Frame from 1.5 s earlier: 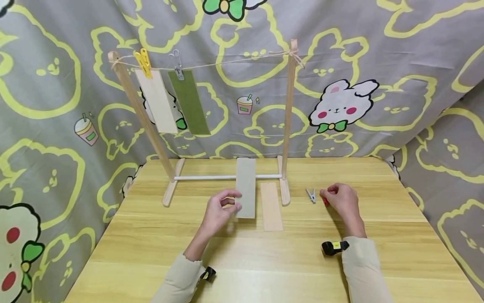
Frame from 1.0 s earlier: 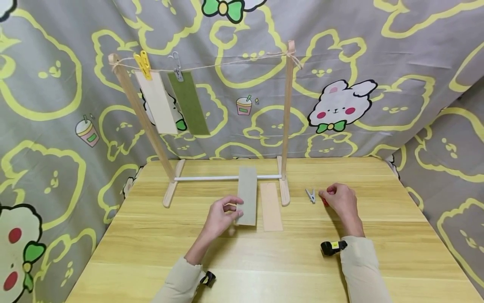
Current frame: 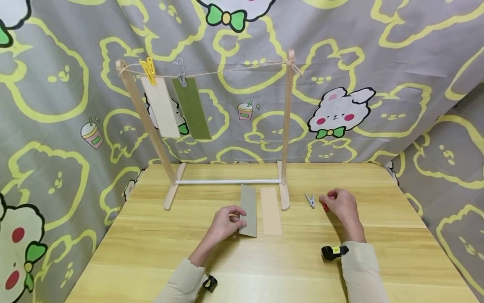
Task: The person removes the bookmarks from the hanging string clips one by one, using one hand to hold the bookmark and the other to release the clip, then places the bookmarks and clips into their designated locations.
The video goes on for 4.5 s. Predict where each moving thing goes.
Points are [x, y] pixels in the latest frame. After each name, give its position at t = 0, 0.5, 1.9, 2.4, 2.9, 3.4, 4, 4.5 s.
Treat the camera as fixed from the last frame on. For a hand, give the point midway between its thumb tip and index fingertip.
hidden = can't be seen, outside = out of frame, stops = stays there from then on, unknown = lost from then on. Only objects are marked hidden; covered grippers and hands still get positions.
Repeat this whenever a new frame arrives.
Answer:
left hand: [246, 221] [245, 227] [226, 182] [216, 175] [197, 162] [186, 142] [189, 134] [189, 133]
right hand: [326, 199] [326, 199] [326, 178] [317, 173] [297, 162] [283, 145] [259, 131] [239, 115]

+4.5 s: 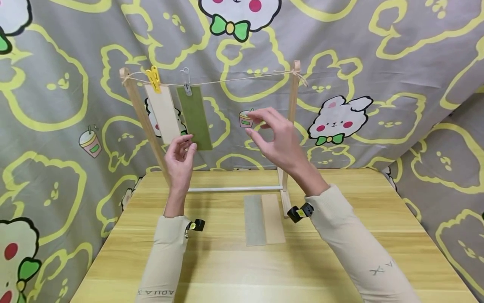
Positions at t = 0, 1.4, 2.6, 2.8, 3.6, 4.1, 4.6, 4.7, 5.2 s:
green bookmark: [194, 118] [193, 121] [192, 123] [192, 123] [191, 123] [193, 127] [196, 134] [197, 136] [202, 144]
gray clothespin: [187, 82] [187, 82] [186, 86] [188, 85] [184, 79] [183, 59] [200, 67] [205, 72] [229, 99]
left hand: [192, 140] [190, 142] [189, 143] [189, 143] [189, 143] [190, 146] [194, 153] [194, 156] [199, 164]
right hand: [246, 123] [196, 77] [180, 70] [179, 71] [178, 63] [178, 45] [199, 54] [206, 60] [232, 88]

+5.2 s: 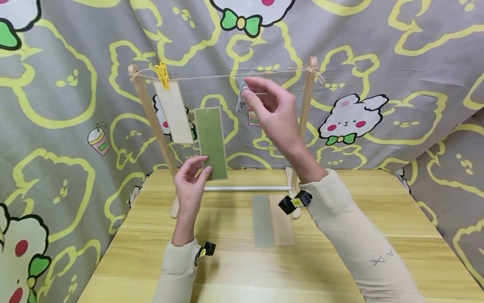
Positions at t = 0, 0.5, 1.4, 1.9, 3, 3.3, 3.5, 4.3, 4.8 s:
green bookmark: [211, 143] [219, 153] [224, 163] [228, 164] [240, 188] [238, 194] [236, 195] [237, 206] [240, 217]
gray clothespin: [241, 98] [259, 124] [296, 168] [312, 170] [328, 173] [326, 175] [326, 179] [337, 188] [348, 194]
left hand: [208, 164] [214, 173] [219, 182] [222, 184] [234, 205] [232, 210] [231, 212] [231, 220] [235, 227]
right hand: [245, 86] [264, 117] [302, 164] [322, 168] [333, 170] [331, 172] [331, 176] [340, 184] [351, 189]

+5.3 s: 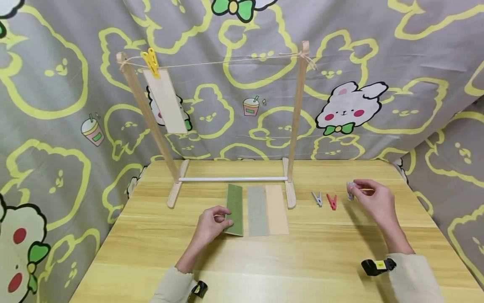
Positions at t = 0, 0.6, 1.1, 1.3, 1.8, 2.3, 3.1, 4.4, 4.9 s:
gray clothespin: [350, 191] [348, 201] [348, 203] stops
left hand: [231, 221] [231, 224] [234, 225] [233, 225] [233, 223] [230, 212] [213, 179] [190, 170] [186, 167]
right hand: [354, 185] [351, 195] [350, 198] [351, 200] [352, 199] [355, 188] [350, 169] [349, 167] [343, 167]

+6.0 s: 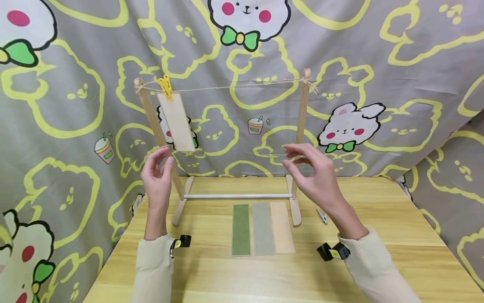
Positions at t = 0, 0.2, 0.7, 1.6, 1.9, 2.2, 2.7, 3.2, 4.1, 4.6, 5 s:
cream white bookmark: [176, 122] [176, 122] [177, 122] [176, 124] [176, 126] [174, 127] [176, 127] [175, 128] [173, 134] [178, 143] [184, 151]
yellow clothespin: [166, 88] [166, 88] [166, 88] [166, 88] [166, 88] [167, 86] [167, 85] [168, 90] [165, 68] [186, 91] [207, 112]
left hand: [168, 153] [167, 149] [168, 140] [171, 141] [169, 141] [170, 143] [172, 145] [171, 144] [169, 152] [174, 162] [178, 170]
right hand: [285, 157] [276, 151] [244, 135] [183, 91] [172, 82] [165, 79] [162, 80] [161, 77] [159, 55] [183, 82] [206, 103]

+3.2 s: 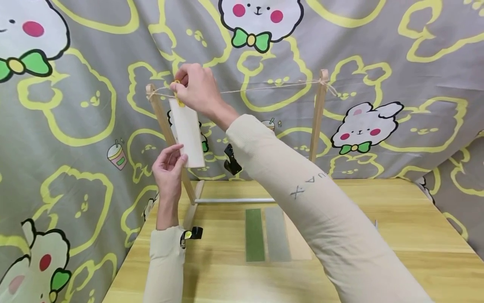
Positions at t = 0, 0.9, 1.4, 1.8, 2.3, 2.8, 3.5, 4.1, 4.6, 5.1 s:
cream white bookmark: [187, 133] [185, 139] [190, 148] [196, 156] [203, 165] [209, 172] [213, 177] [218, 178] [227, 181] [229, 195]
yellow clothespin: [179, 94] [177, 72] [199, 95] [221, 117] [246, 144] [265, 165] [295, 187] [303, 190] [325, 187] [366, 182]
left hand: [182, 149] [181, 158] [186, 167] [190, 175] [197, 185] [202, 192] [207, 196] [212, 198] [220, 201] [222, 213]
right hand: [172, 82] [172, 59] [196, 86] [219, 108] [247, 137] [268, 161] [301, 185] [311, 189] [330, 185] [372, 179]

